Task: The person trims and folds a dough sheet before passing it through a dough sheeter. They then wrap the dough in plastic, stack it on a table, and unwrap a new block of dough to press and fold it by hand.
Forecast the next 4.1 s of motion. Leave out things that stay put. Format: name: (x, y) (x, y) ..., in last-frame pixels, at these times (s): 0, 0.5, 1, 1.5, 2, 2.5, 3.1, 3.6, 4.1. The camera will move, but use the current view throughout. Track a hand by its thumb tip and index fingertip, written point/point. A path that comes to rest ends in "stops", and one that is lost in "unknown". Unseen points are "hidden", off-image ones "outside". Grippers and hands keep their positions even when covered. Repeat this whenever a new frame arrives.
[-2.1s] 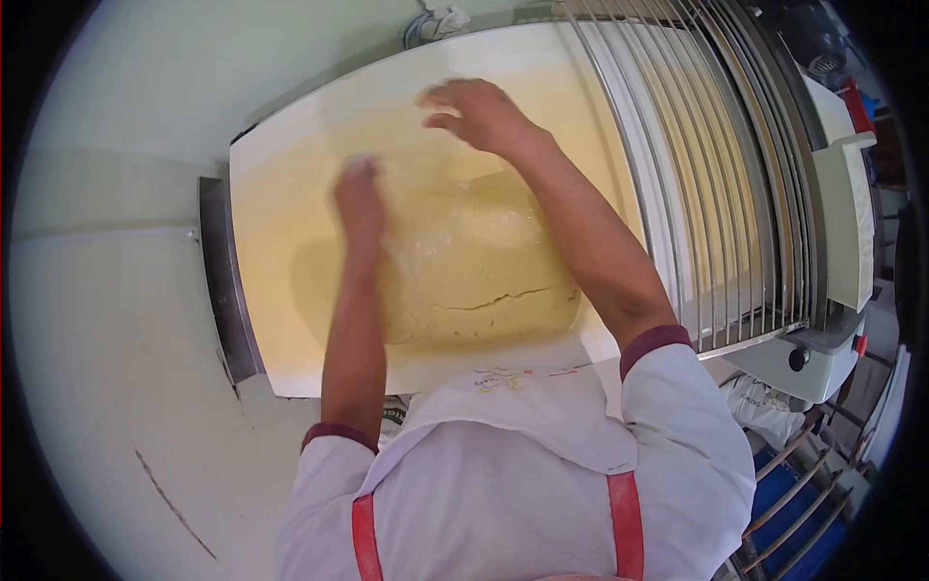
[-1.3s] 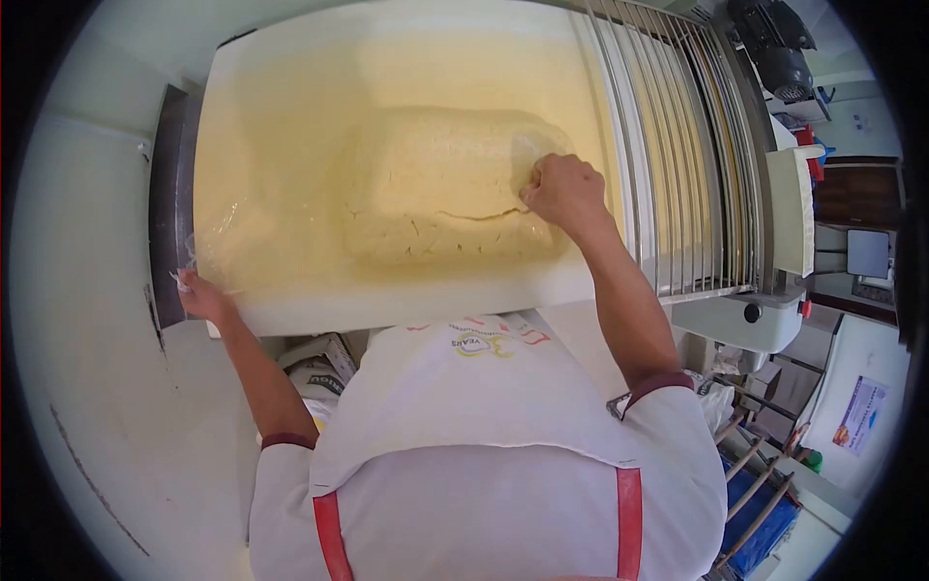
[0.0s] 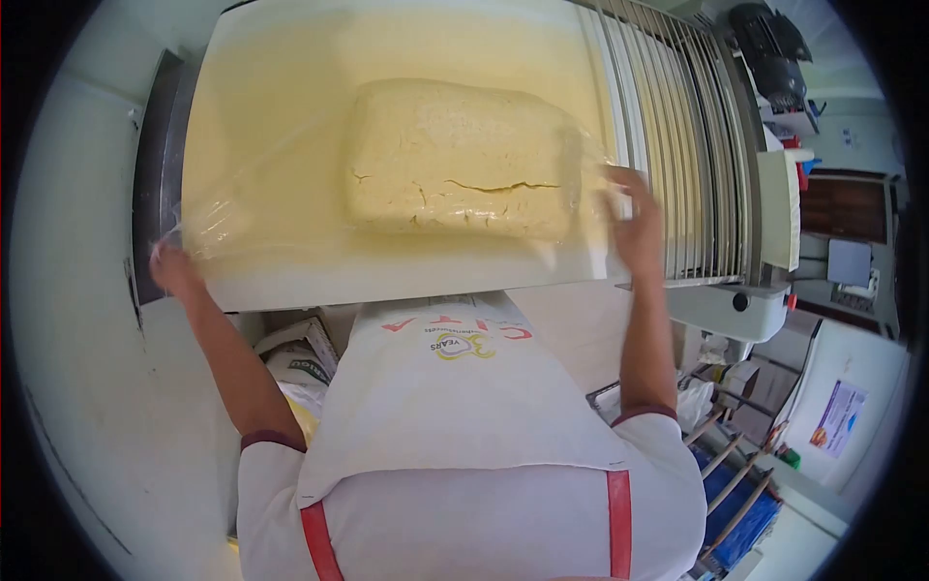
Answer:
pale yellow dough block: (459, 160) (459, 160) (449, 161) (459, 177) (461, 178) (465, 165) (465, 165) (492, 115) (468, 148)
clear plastic sheet: (392, 186) (393, 180) (393, 180) (393, 180) (393, 180) (393, 180) (370, 180) outside (180, 284)
left hand: (160, 239)/(168, 240) (494, 198)/(498, 189) (410, 189)/(404, 174) (473, 209)/(475, 186) (395, 204)/(390, 191) (349, 267)/(368, 275) (271, 159)/(283, 185) (747, 24)/(752, 63) (94, 392)/(104, 397)
right hand: (603, 196)/(608, 172) (536, 193)/(537, 180) (561, 190)/(561, 181) (801, 213)/(807, 204) (783, 246)/(777, 250) (776, 247)/(776, 234) (583, 215)/(591, 194) (546, 137)/(553, 117) (647, 113)/(644, 76)

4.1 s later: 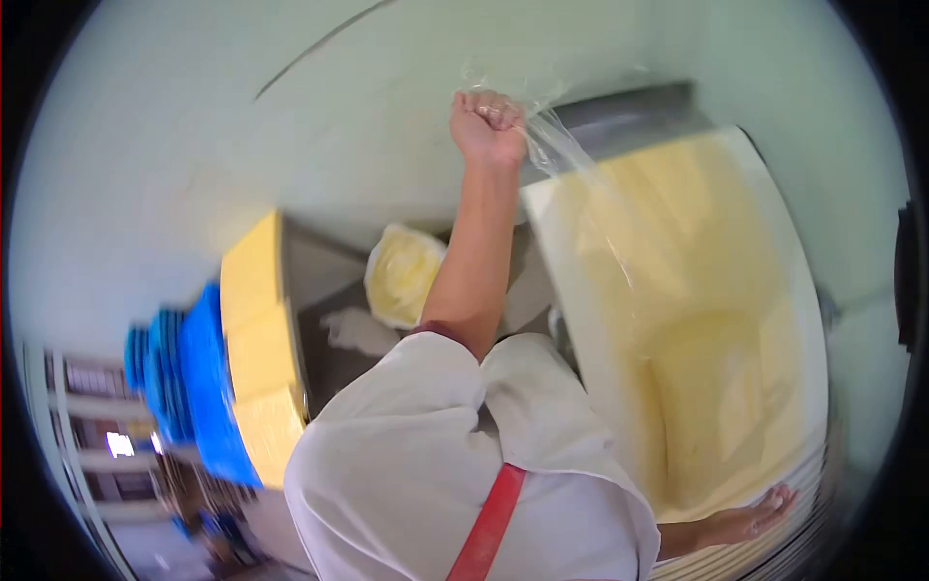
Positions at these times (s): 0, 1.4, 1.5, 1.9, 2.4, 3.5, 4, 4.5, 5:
pale yellow dough block: (704, 407) (704, 407) (704, 407) (704, 407) (704, 407) (725, 397) (722, 392) (711, 401) (722, 404)
clear plastic sheet: (598, 203) (251, 274) (243, 277) (254, 278) hidden hidden hidden hidden hidden
right hand: (770, 504)/(794, 489) (495, 330)/(495, 313) (486, 329)/(486, 311) (526, 333)/(536, 312) (690, 497)/(705, 506) (738, 475)/(749, 477) (760, 389)/(763, 386) (766, 444)/(783, 447) (736, 471)/(736, 470)

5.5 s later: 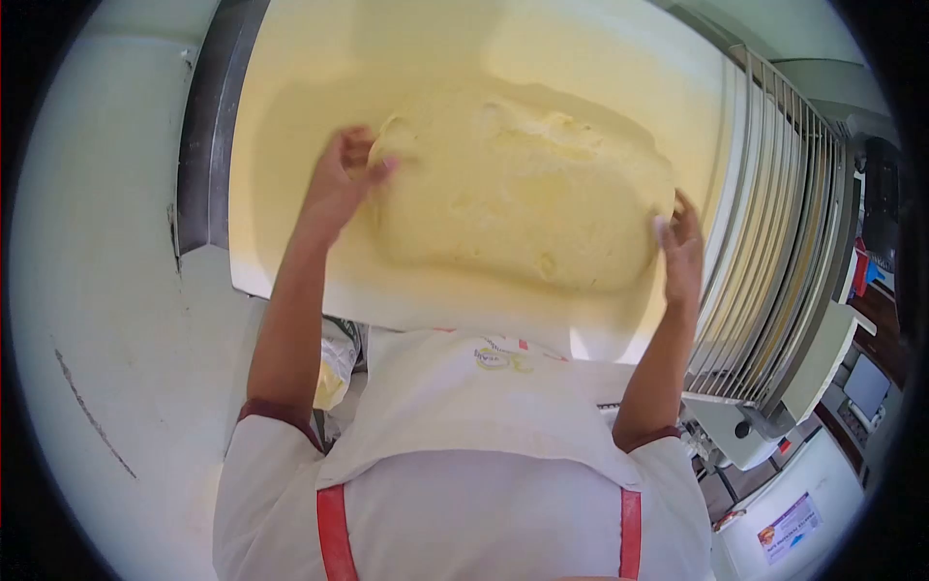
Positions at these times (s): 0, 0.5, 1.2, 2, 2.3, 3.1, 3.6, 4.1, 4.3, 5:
pale yellow dough block: (523, 189) (496, 167) (516, 188) (554, 195) (561, 198) (558, 198) (547, 196) (553, 201) (561, 201) (560, 209)
left hand: (393, 160)/(369, 134) (482, 80)/(496, 44) (519, 126)/(526, 65) (598, 212)/(602, 146) (682, 189)/(688, 132) (668, 235)/(680, 184) (492, 110)/(454, 77) (595, 162)/(599, 103) (597, 162)/(600, 102) (625, 254)/(635, 199)
right hand: (654, 217)/(673, 193) (406, 122)/(419, 61) (419, 185)/(441, 115) (506, 223)/(546, 155) (591, 192)/(633, 135) (593, 236)/(629, 185) (642, 150)/(657, 137) (652, 156)/(670, 156) (662, 158)/(694, 140) (643, 239)/(679, 208)

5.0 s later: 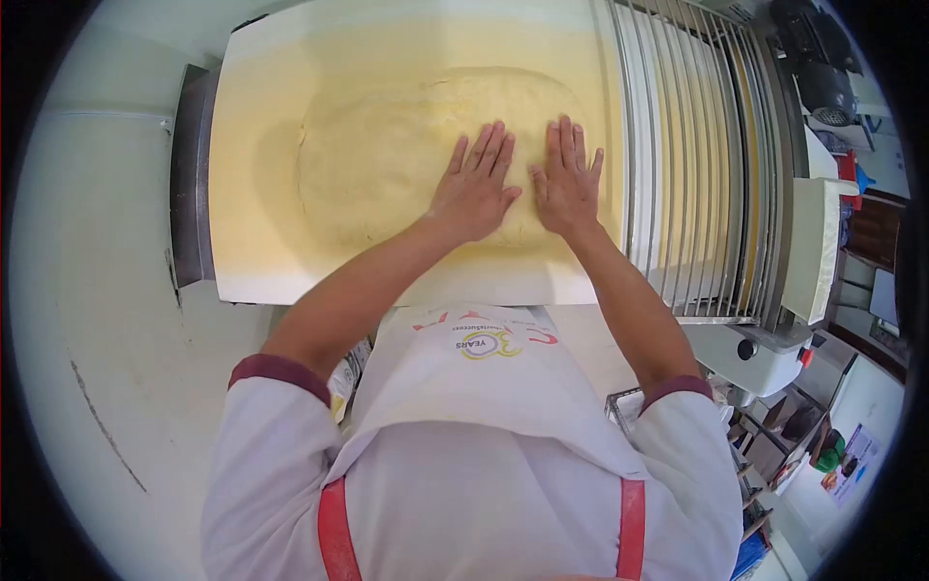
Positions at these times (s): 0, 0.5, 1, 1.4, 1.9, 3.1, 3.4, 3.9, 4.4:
pale yellow dough block: (443, 160) (450, 159) (455, 161) (446, 162) (435, 160) (387, 174) (365, 176) (342, 172) (402, 165)
left hand: (513, 180)/(504, 130) (547, 206)/(545, 158) (553, 201)/(547, 152) (553, 202)/(544, 153) (454, 195)/(428, 151) (338, 223)/(344, 233) (324, 247)/(317, 249) (295, 216)/(289, 213) (299, 148)/(300, 151)
right hand: (533, 165)/(556, 126) (574, 224)/(581, 210) (570, 194)/(578, 187) (579, 163)/(581, 158) (560, 95)/(561, 91) (325, 99)/(329, 85) (317, 108)/(315, 92) (294, 119)/(303, 116) (440, 82)/(459, 46)

